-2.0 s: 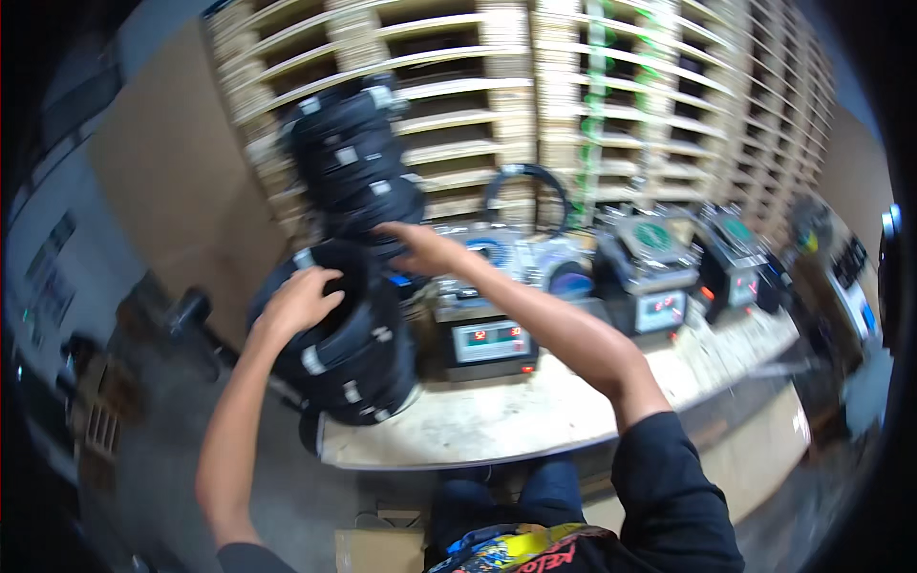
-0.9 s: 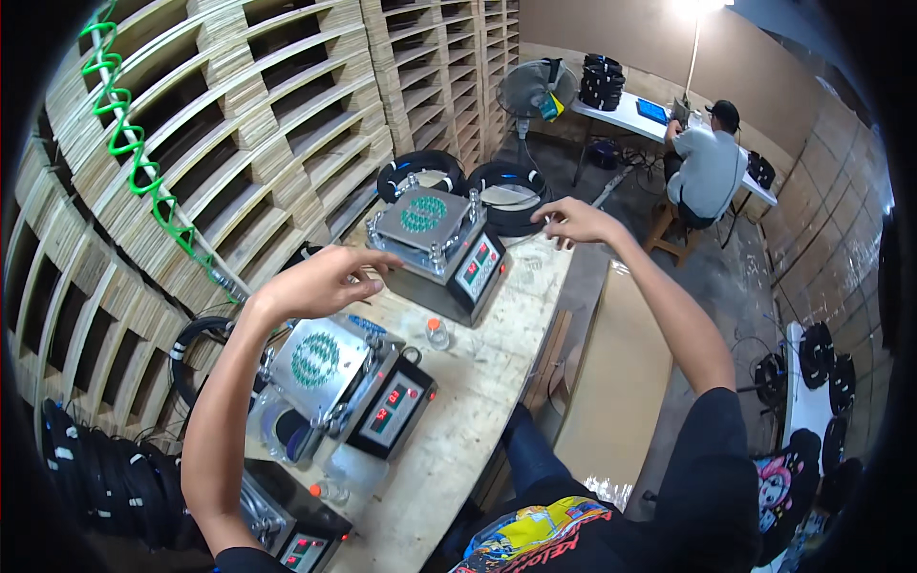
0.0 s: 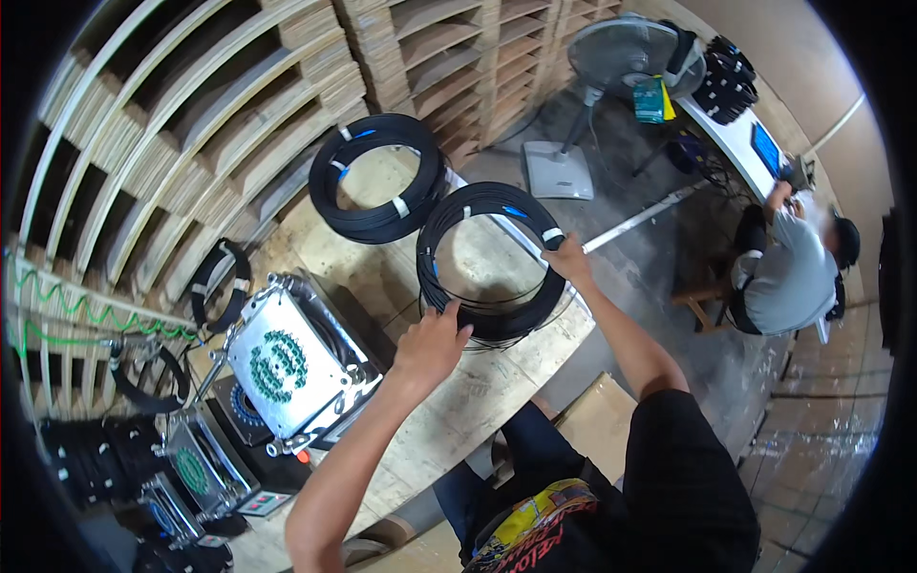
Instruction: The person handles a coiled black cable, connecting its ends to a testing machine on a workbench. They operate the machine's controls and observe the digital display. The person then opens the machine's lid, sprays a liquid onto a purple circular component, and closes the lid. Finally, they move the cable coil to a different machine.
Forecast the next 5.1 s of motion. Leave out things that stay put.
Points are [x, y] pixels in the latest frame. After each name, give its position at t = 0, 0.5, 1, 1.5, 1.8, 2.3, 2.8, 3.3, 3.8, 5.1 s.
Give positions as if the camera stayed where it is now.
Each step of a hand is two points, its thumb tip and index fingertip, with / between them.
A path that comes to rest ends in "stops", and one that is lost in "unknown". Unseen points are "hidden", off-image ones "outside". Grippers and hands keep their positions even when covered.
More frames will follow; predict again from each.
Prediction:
black cable coil with blue connectors: [491, 259] [487, 254] [530, 341] [463, 481] [438, 481] [427, 487] [424, 486] [420, 487] [419, 494] [372, 480]
left hand: [467, 334]/[451, 302] [441, 285]/[416, 272] [455, 395]/[397, 379] [418, 481]/[366, 451] [386, 478]/[364, 474] [390, 506]/[349, 493] [379, 503]/[341, 474] [390, 490]/[351, 480] [430, 494]/[366, 466] [251, 508]/[230, 466]
right hand: [542, 254]/[564, 241] [540, 235]/[562, 221] [618, 307]/[645, 262] [435, 461]/[390, 456] [414, 481]/[377, 465] [456, 447]/[403, 429] [448, 457]/[401, 431] [445, 453]/[403, 417] [436, 459]/[401, 428] [364, 427]/[353, 380]

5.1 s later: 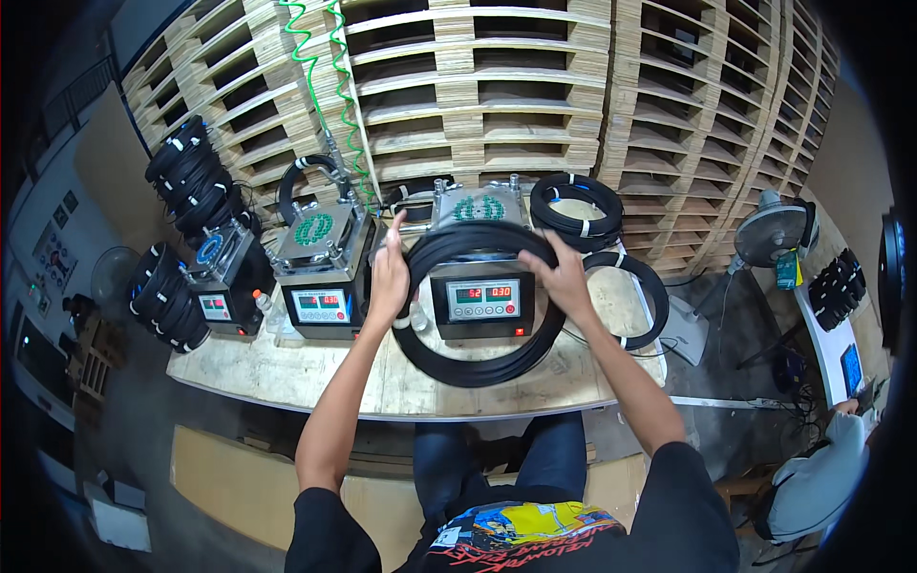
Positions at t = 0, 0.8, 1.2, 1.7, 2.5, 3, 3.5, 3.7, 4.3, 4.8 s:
black cable coil with blue connectors: [480, 304] [486, 266] [487, 265] [488, 260] stops
left hand: [392, 230]/[401, 213] [410, 199]/[406, 184] [381, 221]/[388, 217] [332, 243]/[338, 225] [469, 187]/[479, 177] [469, 195]/[457, 171] [490, 227]/[497, 205] [488, 232]/[488, 222] [506, 251]/[506, 250] [497, 258]/[499, 246]
right hand: [522, 256]/[534, 238] [516, 209]/[520, 204] [554, 215]/[548, 210] [605, 217]/[606, 213] [498, 167]/[485, 141] [489, 191]/[480, 158] [492, 238]/[485, 234] [498, 252]/[487, 242] [515, 268]/[504, 272] [513, 282]/[503, 285]

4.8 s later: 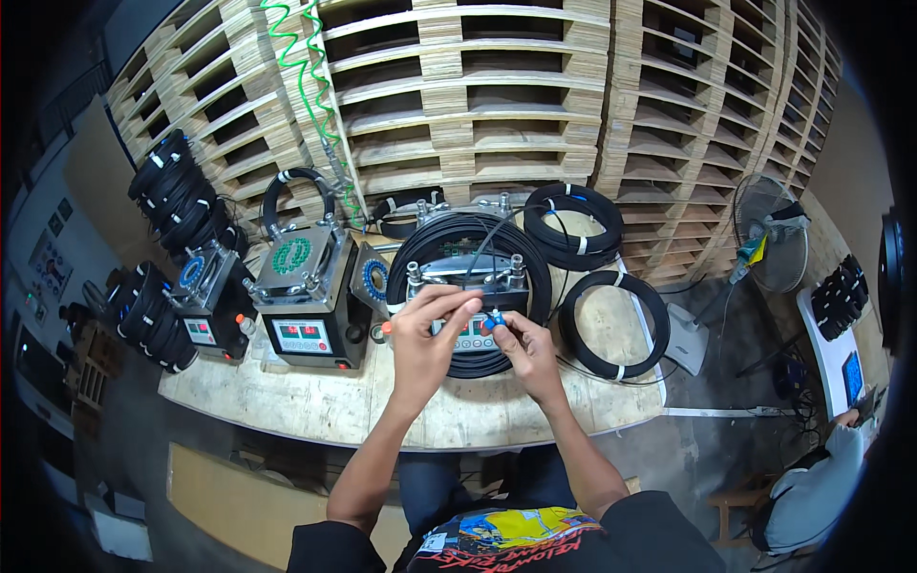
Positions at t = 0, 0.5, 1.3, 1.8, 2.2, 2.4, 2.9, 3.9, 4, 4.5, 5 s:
black cable coil with blue connectors: [468, 295] [470, 296] [443, 305] [444, 295] [455, 298] [462, 300] stops
left hand: [474, 305]/[477, 291] [479, 297]/[473, 302] [263, 333]/[265, 334] [265, 346]/[263, 343] [285, 259]/[288, 248] [463, 249]/[460, 227] [433, 218]/[448, 195] [388, 202]/[388, 198] [407, 204]/[409, 198] [434, 211]/[438, 208] [445, 211]/[449, 208]
right hand: [494, 328]/[484, 328] [493, 342]/[482, 344] [510, 291]/[504, 293] [494, 258]/[486, 251] [489, 246]/[479, 232] [483, 246]/[473, 226] [489, 164]/[477, 156] [533, 177]/[534, 172] [514, 189]/[515, 189] [492, 200]/[488, 200] [478, 214]/[476, 209]

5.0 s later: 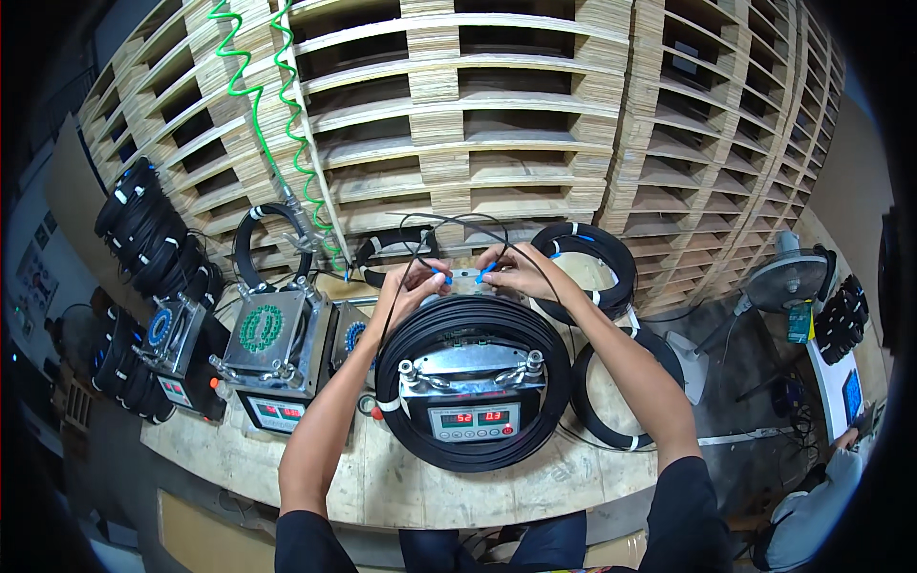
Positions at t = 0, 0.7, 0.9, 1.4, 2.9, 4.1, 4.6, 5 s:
left hand: [443, 277]/[448, 271] [448, 299]/[452, 299] [448, 297]/[452, 297] [442, 289]/[443, 284] [467, 297]/[468, 271] [468, 308]/[469, 276] [459, 296]/[478, 262] [446, 262]/[444, 265]
right hand: [483, 280]/[481, 271] [488, 288]/[485, 284] [489, 282]/[492, 280] [483, 295]/[482, 286] [482, 269]/[490, 260] [517, 253]/[509, 256] [559, 231]/[558, 223] [526, 286]/[522, 271]

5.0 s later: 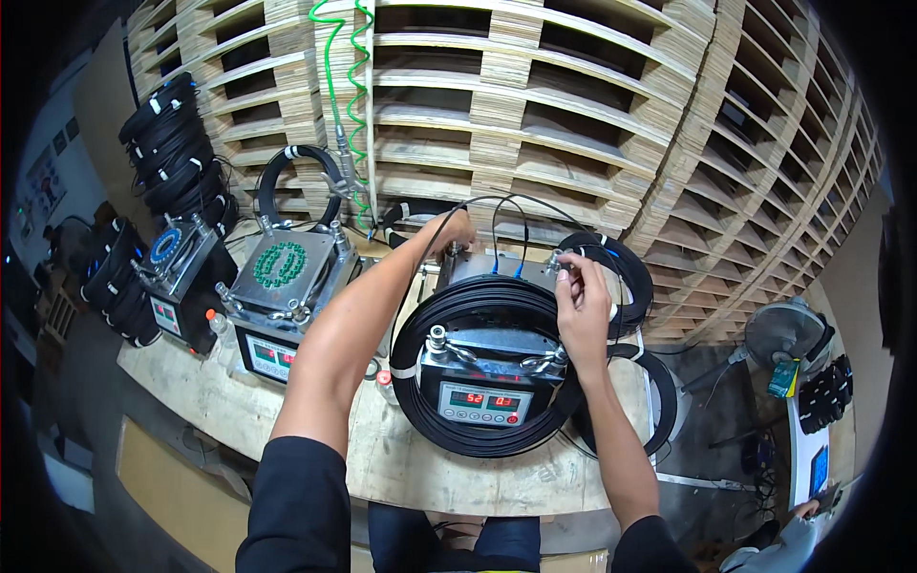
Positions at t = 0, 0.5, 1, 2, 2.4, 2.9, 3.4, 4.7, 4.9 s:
left hand: [477, 241]/[473, 245] [448, 222]/[447, 237] [446, 225]/[441, 226] [422, 344]/[416, 345] [420, 355]/[412, 345] [422, 344]/[415, 347] [415, 336]/[411, 341] stops
right hand: [565, 278]/[565, 263] [569, 282]/[564, 270] [576, 284]/[577, 259] [579, 285]/[580, 258] [574, 285]/[575, 260] [562, 310]/[567, 291] [573, 370]/[578, 368] [540, 388]/[559, 375] [505, 416]/[514, 384]

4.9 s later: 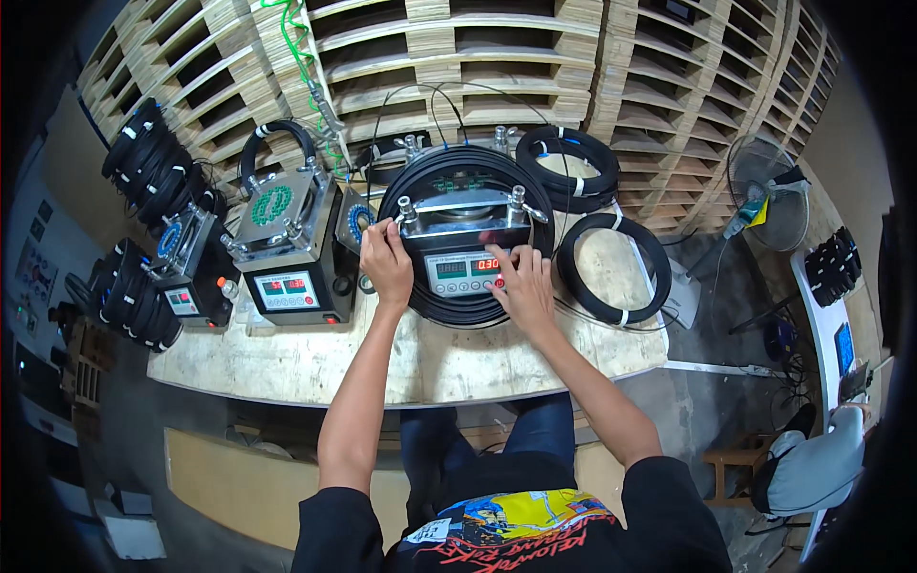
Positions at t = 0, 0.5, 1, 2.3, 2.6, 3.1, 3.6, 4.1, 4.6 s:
left hand: [391, 225]/[389, 226] [391, 225]/[390, 225] [368, 216]/[374, 212] [386, 230]/[380, 223] [395, 231]/[388, 227] [337, 157]/[343, 157] [394, 148]/[401, 156] [390, 138]/[380, 143] [403, 137]/[401, 156]
right hand: [495, 286]/[493, 248] [492, 282]/[483, 238] [567, 216]/[558, 213] [552, 216]/[560, 207] [535, 219]/[544, 217] [586, 130]/[579, 128] [511, 130]/[504, 127] [520, 128]/[525, 118] [513, 129]/[520, 135]

